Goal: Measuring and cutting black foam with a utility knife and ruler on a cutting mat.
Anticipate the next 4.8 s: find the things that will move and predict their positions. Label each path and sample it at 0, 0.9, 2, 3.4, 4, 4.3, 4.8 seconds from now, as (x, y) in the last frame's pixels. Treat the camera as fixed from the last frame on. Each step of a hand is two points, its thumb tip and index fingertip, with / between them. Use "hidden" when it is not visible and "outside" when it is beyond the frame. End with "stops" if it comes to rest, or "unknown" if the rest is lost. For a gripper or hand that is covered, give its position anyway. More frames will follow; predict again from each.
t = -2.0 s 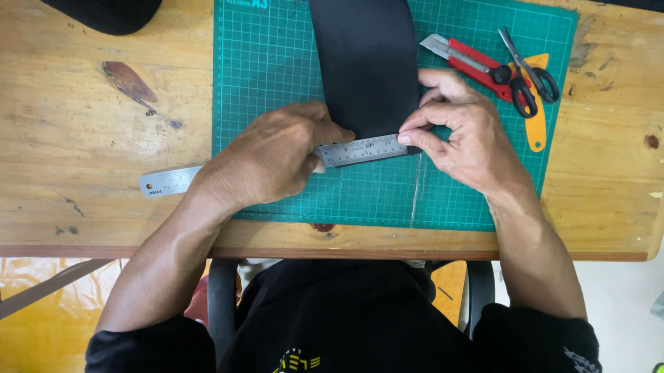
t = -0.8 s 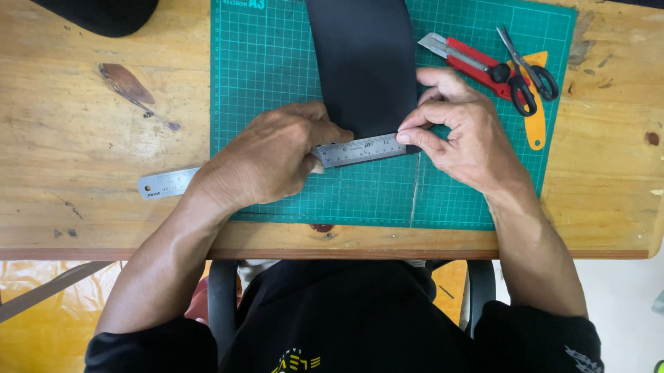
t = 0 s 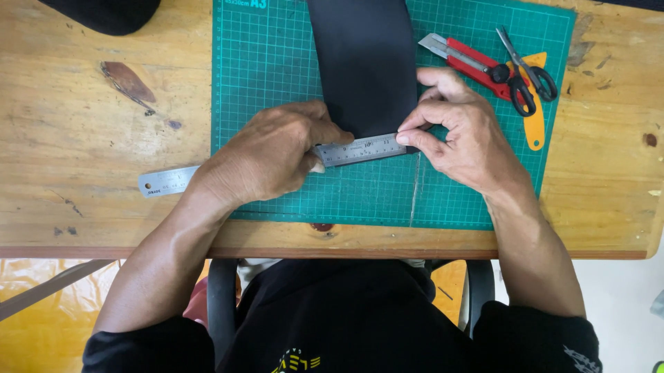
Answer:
red utility knife: (471, 63) (471, 63) (471, 63) (493, 66) (495, 60) (560, 28) (495, 187)
left hand: (315, 166)/(350, 135) (316, 165)/(348, 135) (318, 154)/(351, 144) (382, 149)/(383, 153) (386, 143)/(387, 155) (383, 143)/(389, 151) (379, 142)/(388, 152)
right hand: (398, 136)/(402, 132) (399, 140)/(409, 133) (393, 147)/(406, 139) (510, 81)/(512, 69) (479, 74)/(507, 49) (543, 23)/(553, 3) (477, 176)/(504, 149)

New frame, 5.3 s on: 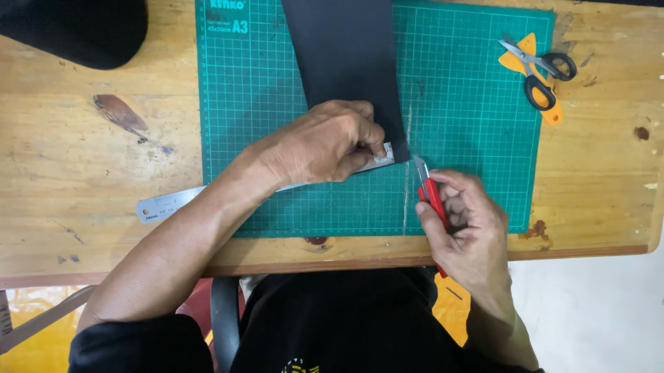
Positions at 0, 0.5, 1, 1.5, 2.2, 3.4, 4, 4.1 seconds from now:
red utility knife: (434, 207) (425, 197) (421, 199) stops
left hand: (374, 161)/(380, 162) (376, 156)/(377, 163) (375, 155)/(376, 164) (375, 156)/(377, 162) (359, 153)/(370, 164) (366, 152)/(368, 164) (369, 153)/(375, 163) (373, 156)/(377, 162)
right hand: (421, 204)/(428, 179) (411, 199)/(412, 174) (408, 200)/(409, 175) (404, 198)/(404, 168) stops

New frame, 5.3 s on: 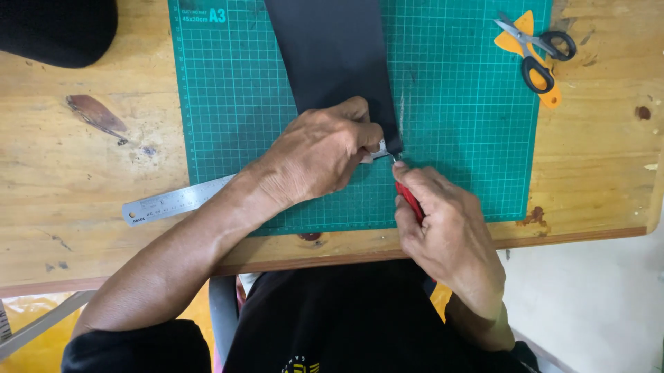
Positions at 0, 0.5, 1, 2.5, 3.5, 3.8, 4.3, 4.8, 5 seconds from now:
steel ruler: (255, 180) (257, 180) (252, 182) (231, 177) (186, 137) (197, 133) (204, 122) stops
black foam strip: (333, 57) (333, 57) (333, 57) (342, 78) (363, 185) (367, 182) stops
red utility knife: (411, 201) (439, 209) (475, 103) (490, 118) stops
left hand: (362, 148)/(367, 156) (361, 150)/(366, 159) (364, 153)/(368, 158) (322, 130)/(307, 107) (302, 98)/(303, 84) (299, 80)/(312, 71) (300, 73)/(311, 55) (291, 76)/(308, 56) (291, 76)/(308, 55)
right hand: (402, 200)/(391, 165) (427, 210)/(427, 172) (424, 138)/(435, 111) (422, 168)/(403, 169) (378, 155)/(390, 128) (353, 127)/(363, 92) (349, 119)/(358, 84) stops

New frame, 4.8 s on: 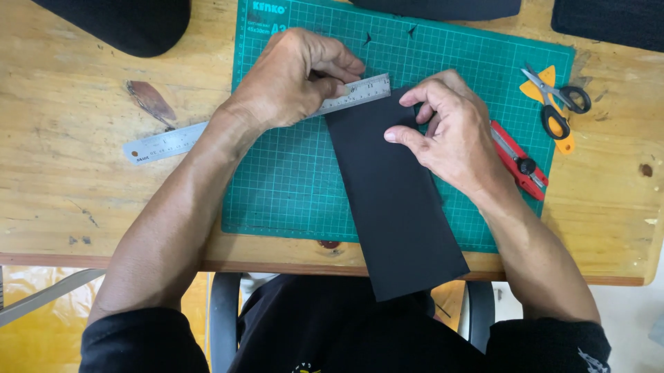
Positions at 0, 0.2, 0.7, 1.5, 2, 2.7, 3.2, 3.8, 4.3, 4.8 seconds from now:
red utility knife: (511, 153) (511, 153) (511, 153) (511, 153) (511, 153) (511, 153) (511, 153) (511, 153) (500, 147) (509, 134)
left hand: (342, 89)/(361, 74) (342, 89)/(361, 73) (346, 86)/(363, 68) (350, 87)/(365, 71) (352, 89)/(366, 71) (349, 87)/(366, 71) (362, 99)/(367, 72) (359, 99)/(366, 72) (355, 96)/(367, 72) (351, 94)/(371, 78)
right hand: (385, 134)/(403, 105) (385, 134)/(403, 106) (386, 133)/(403, 106) (386, 132)/(404, 106) (386, 133)/(403, 106) (389, 135)/(386, 94) (389, 134)/(386, 94) (389, 135)/(387, 95) (495, 125)/(509, 98) (501, 149)/(516, 140)

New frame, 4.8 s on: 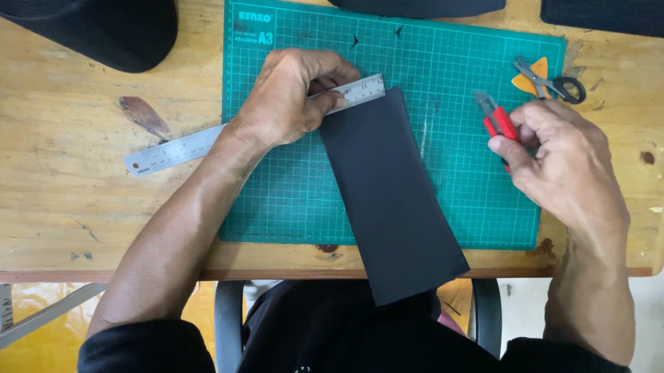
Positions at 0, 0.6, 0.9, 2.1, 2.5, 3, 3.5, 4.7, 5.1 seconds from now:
red utility knife: (503, 128) (539, 60) (466, 24) (396, 19) (390, 26) (402, 21) (399, 23) (391, 27) (390, 27)
left hand: (339, 98)/(358, 82) (341, 101)/(360, 86) (340, 100)/(359, 86) (342, 99)/(367, 96) (342, 98)/(368, 94) (350, 101)/(370, 95) (335, 106)/(371, 96) (364, 131)/(381, 97) (364, 131)/(380, 98)
right hand: (494, 144)/(509, 135) (532, 75)/(541, 42) (490, 6)/outside (377, 40)/outside (369, 48)/outside (385, 31)/(383, 9) (374, 38)/(379, 10) (368, 54)/(367, 10) (366, 56)/(366, 11)

